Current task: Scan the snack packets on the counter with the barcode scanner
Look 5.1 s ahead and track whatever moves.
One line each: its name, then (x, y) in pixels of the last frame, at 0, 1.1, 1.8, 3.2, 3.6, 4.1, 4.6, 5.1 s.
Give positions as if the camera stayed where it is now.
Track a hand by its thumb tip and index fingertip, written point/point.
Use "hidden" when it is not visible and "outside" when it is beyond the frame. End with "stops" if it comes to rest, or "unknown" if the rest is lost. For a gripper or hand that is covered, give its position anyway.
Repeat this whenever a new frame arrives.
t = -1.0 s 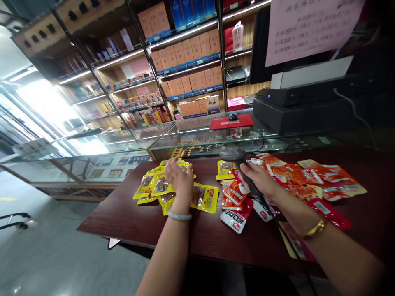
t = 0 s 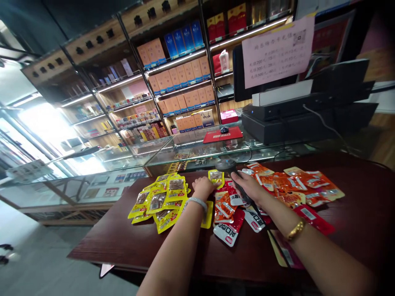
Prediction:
barcode scanner: (232, 172) (229, 175) (227, 174) (225, 177) (224, 178) (225, 177) (221, 184) (224, 178)
yellow snack packet: (216, 178) (204, 178) (192, 182) stops
red and white snack packet: hidden (222, 185) (222, 185) (204, 176) (204, 178) (207, 178) stops
orange snack packet: (225, 206) (225, 206) (225, 206) (225, 206) (225, 206) (213, 192) (202, 182) (203, 183)
left hand: (220, 183)/(207, 182) (208, 183)/(200, 183) (214, 186)/(212, 185) (201, 179)/(200, 176) (197, 178)/(193, 170) (206, 183)/(206, 184) (199, 178)/(201, 179) (216, 192)/(211, 190)
right hand: (231, 173)/(234, 182) (229, 175)/(233, 185) (228, 175)/(232, 184) (225, 180)/(230, 188) (225, 181)/(230, 190) (227, 180)/(232, 188) (223, 187)/(227, 194) (227, 181)/(233, 190)

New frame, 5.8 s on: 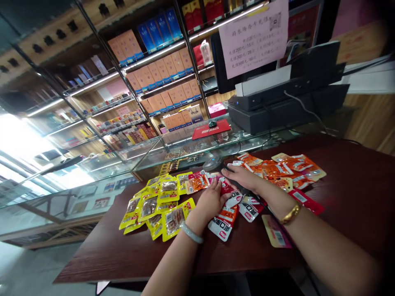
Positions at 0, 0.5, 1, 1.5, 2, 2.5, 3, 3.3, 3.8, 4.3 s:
barcode scanner: (220, 169) (223, 162) (221, 162) (231, 212) (253, 210) (270, 207) (244, 203) (251, 203) (262, 205) (246, 207)
red and white snack packet: (222, 226) (223, 227) (219, 220) (203, 206) (191, 202) (191, 202) (191, 202) hidden hidden hidden
red and white snack packet: hidden hidden hidden hidden (226, 186) (230, 193) (218, 199) (192, 199) stops
orange snack packet: (228, 214) (228, 214) (228, 214) (228, 214) (228, 214) (228, 214) (228, 214) (228, 214) (234, 208) (212, 201)
left hand: (229, 194)/(226, 182) (234, 198)/(224, 191) (219, 216)/(212, 213) (201, 210)/(201, 211) (191, 202)/(183, 195) (239, 204)/(225, 204) (218, 211)/(214, 212) (189, 202)/(179, 195) (236, 217)/(225, 211) (215, 212)/(208, 208)
right hand: (221, 170)/(226, 179) (226, 165)/(230, 173) (227, 171)/(235, 178) (235, 221)/(237, 230) (257, 224)/(254, 228) (274, 220)/(276, 232) (249, 215)/(252, 229) (255, 215)/(256, 227) (265, 217)/(263, 222) (252, 219)/(253, 231)

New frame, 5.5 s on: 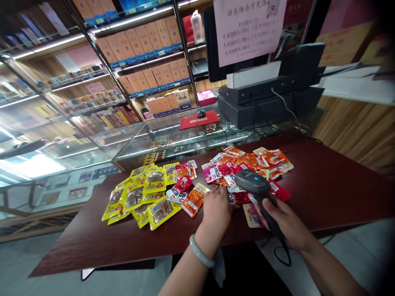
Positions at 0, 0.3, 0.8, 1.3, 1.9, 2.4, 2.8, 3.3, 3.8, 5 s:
barcode scanner: (258, 189) (262, 188) (255, 188) (227, 211) (233, 202) (241, 196) (240, 193) (235, 185) (224, 184) (256, 184)
red and white snack packet: (238, 197) (239, 196) (206, 197) (184, 199) (173, 187) stops
magenta snack packet: (211, 173) (211, 173) (211, 173) (211, 173) (211, 173) (211, 173) (209, 171) (203, 174) (192, 186) (162, 205)
red and white snack packet: hidden hidden hidden hidden hidden hidden hidden hidden (237, 176) (224, 176)
left hand: (236, 204)/(227, 193) (231, 204)/(229, 195) (190, 199)/(197, 186) (170, 198)/(176, 184) (155, 190)/(161, 175) (213, 181)/(200, 172) (211, 181)/(207, 176) (202, 180)/(202, 176) (189, 187)/(187, 193) (224, 184)/(215, 174)
right hand: (261, 199)/(260, 208) (266, 198)/(263, 207) (259, 198)/(253, 202) (235, 219)/(233, 228) (241, 210)/(233, 209) (249, 204)/(242, 202) (245, 200)/(241, 202) (238, 191)/(237, 198) (227, 191)/(228, 199) (260, 190)/(260, 201)

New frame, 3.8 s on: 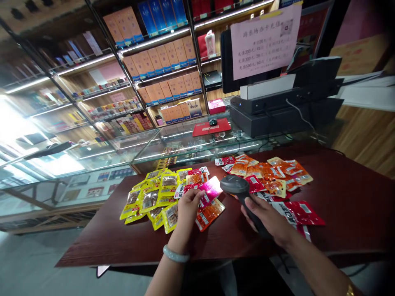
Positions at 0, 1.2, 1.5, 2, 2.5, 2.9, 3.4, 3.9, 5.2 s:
barcode scanner: (241, 192) (275, 193) (267, 195) (271, 195) (267, 196) (266, 196) (275, 192) (273, 189) (251, 180)
magenta snack packet: (209, 191) (172, 209) stops
red and white snack packet: (254, 184) (239, 183) (210, 182) (189, 192) (189, 192) hidden hidden hidden hidden
orange snack packet: hidden hidden (234, 187) (234, 187) (226, 182) (196, 185) (190, 192) (190, 192) hidden
left hand: (204, 192)/(202, 199) (238, 192)/(229, 181) (211, 190)/(202, 182) (233, 188)/(220, 181) (221, 186)/(215, 183) (192, 187)/(183, 184) (238, 168)/(227, 169) (233, 172)/(229, 172) (226, 165)/(220, 159)
right hand: (244, 199)/(244, 207) (280, 200)/(279, 212) (273, 202)/(272, 214) (276, 202)/(275, 213) (272, 205)/(271, 216) (273, 205)/(271, 216) (280, 200)/(276, 207) (276, 196)/(272, 204) (254, 184)/(255, 196)

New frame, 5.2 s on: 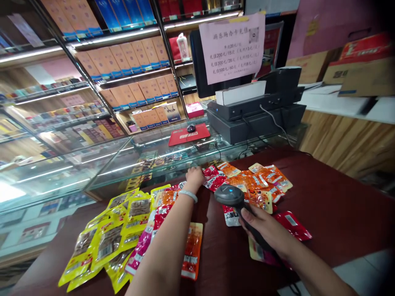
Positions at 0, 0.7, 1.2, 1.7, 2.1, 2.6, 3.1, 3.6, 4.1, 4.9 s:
barcode scanner: (236, 202) (247, 210) (239, 218) (256, 224) (252, 239) (270, 228) (283, 224) (277, 224) (266, 224) (264, 229)
red and white snack packet: (207, 173) (212, 185) (171, 202) (167, 209) (167, 209) hidden hidden hidden hidden hidden
red and white snack packet: hidden (219, 225) (219, 225) (224, 223) (207, 222) (180, 238) stops
red and white snack packet: hidden hidden hidden hidden hidden (235, 218) (230, 208) (226, 201) (219, 212) (220, 209)
left hand: (208, 178)/(201, 172) (209, 195)/(205, 192) (179, 205)/(169, 194) (224, 210)/(210, 199) (203, 206)/(194, 199) (208, 208)/(200, 202) (238, 192)/(220, 192) (231, 206)/(215, 201) (212, 213)/(207, 210) (209, 212)/(204, 202)
right hand: (241, 208)/(242, 221) (250, 219)/(253, 230) (245, 231)/(249, 243) (263, 241)/(263, 247) (260, 255)/(262, 265) (280, 242)/(277, 249) (294, 240)/(291, 251) (286, 238)/(286, 249) (275, 239)/(271, 245) (274, 244)/(273, 251)

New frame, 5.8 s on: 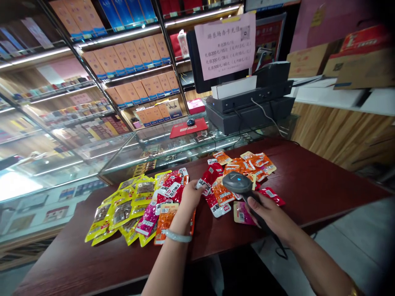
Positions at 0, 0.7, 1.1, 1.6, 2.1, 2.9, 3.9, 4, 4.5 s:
barcode scanner: (243, 189) (239, 191) (242, 196) (229, 200) (248, 191) (242, 196) (249, 193) (257, 192) (280, 211)
red and white snack packet: (208, 180) (187, 195) (181, 193) (181, 193) hidden hidden hidden hidden hidden
red and white snack packet: (217, 206) (217, 206) (220, 203) (199, 200) (179, 199) (179, 199) hidden hidden hidden
orange snack packet: (223, 192) (223, 192) (223, 192) (223, 192) (223, 192) (210, 185) (181, 185) (180, 190) (180, 190)
left hand: (206, 186)/(206, 185) (197, 197)/(187, 192) (219, 202)/(209, 201) (196, 202)/(190, 203) (208, 191)/(199, 185) (216, 190)/(201, 177) (189, 188)/(170, 175) (184, 185)/(165, 172) (251, 219)/(238, 204)
right hand: (247, 197)/(244, 202) (243, 199)/(244, 208) (245, 204)/(245, 212) (233, 208)/(236, 218) (251, 201)/(252, 211) (247, 206)/(245, 212) (258, 204)/(257, 212) (264, 202)/(262, 211) (289, 222)/(289, 232)

